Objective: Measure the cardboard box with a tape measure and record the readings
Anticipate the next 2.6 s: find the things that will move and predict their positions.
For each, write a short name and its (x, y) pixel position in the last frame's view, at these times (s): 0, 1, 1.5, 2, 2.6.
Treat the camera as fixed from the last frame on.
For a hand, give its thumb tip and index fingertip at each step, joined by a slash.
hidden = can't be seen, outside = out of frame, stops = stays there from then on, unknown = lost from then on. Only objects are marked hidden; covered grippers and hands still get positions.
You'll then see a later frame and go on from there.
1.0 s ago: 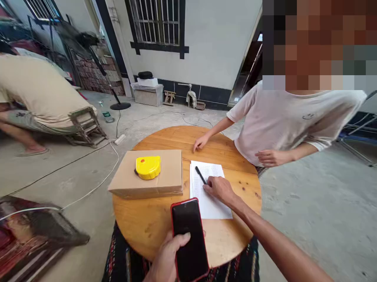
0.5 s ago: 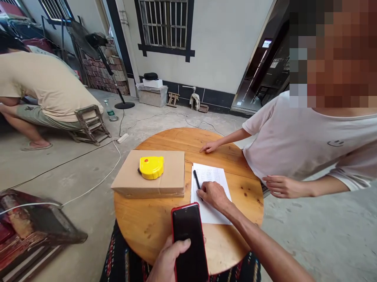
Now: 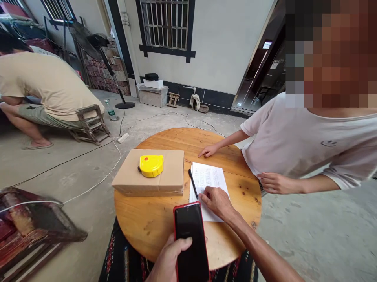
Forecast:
red-cased smartphone: (191, 241) (207, 241) (211, 235) (191, 247) (197, 244)
left hand: (188, 238)/(193, 224) (206, 230)/(216, 232) (196, 213)/(233, 232) (182, 223)/(210, 248) (185, 223)/(212, 238)

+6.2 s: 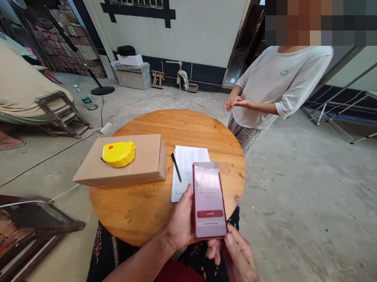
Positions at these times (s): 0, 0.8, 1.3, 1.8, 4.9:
red-cased smartphone: (209, 201) (221, 151) (216, 148) (216, 148) (178, 134)
left hand: (193, 184)/(221, 194) (190, 213)/(195, 201) (191, 211)/(196, 201) (165, 224)/(168, 210) unknown
right hand: (228, 235)/(213, 229) (230, 163)/(229, 169) (210, 171)/(211, 173) (180, 181)/(177, 183) (187, 141)/(185, 127)

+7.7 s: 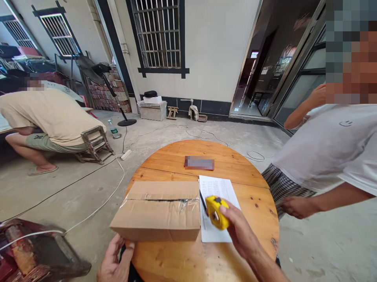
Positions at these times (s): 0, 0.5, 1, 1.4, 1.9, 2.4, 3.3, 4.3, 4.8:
yellow tape measure: (217, 212) (212, 173) (251, 257) outside (260, 275) (233, 190) (238, 188) (237, 190) (239, 193)
right hand: (218, 204)/(211, 200) (213, 162)/(209, 167) (255, 224)/(220, 225) outside/(212, 257) (263, 270)/(236, 249) (226, 181)/(215, 186) (232, 185)/(221, 186) (229, 188)/(219, 194) (230, 189)/(221, 193)

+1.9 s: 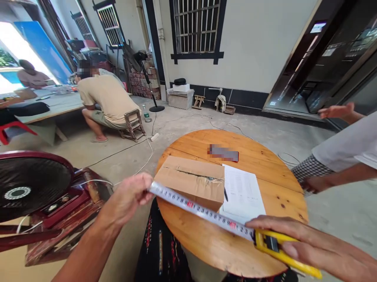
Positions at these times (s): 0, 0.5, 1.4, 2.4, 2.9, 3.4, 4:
yellow tape measure: (283, 251) (265, 177) (267, 180) (265, 182) (267, 185) (284, 244) (248, 233)
cardboard box: (190, 183) (190, 183) (190, 183) (190, 183) (190, 183) (189, 177) (186, 167)
left hand: (152, 183)/(150, 192) (153, 154)/(154, 159) (164, 161)/(164, 167) (166, 160)/(166, 163) (163, 158)/(163, 156) (172, 185)/(172, 175) (170, 180)/(175, 176)
right hand: (286, 251)/(257, 228) (257, 168)/(242, 172) (262, 174)/(248, 174) (259, 175)/(245, 180) (259, 177)/(247, 180) (284, 229)/(258, 225) (236, 218)/(233, 225)

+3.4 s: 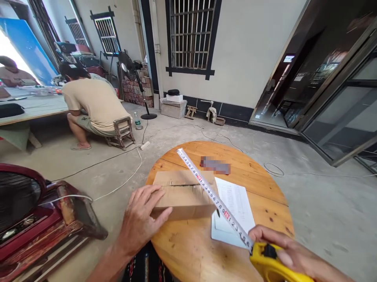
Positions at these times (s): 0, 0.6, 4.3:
yellow tape measure: (277, 265) (241, 255) outside
cardboard box: (183, 194) (179, 184) (180, 200)
left hand: (165, 204)/(166, 193) (163, 198)/(168, 194) (155, 215)/(137, 196)
right hand: (276, 252)/(252, 246) (231, 240)/(227, 246) outside

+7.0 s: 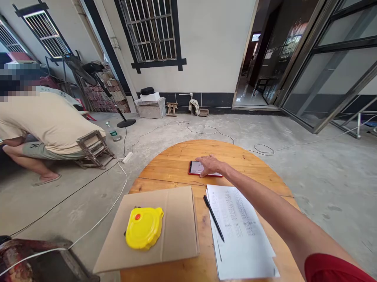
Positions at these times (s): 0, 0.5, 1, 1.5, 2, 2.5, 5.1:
red-cased smartphone: (204, 168) (222, 179) outside outside outside outside (227, 163)
right hand: (201, 177)/(195, 161) (216, 177)/(216, 160) (297, 277)/(275, 220) outside outside outside/(307, 281) (233, 150)/(232, 150)

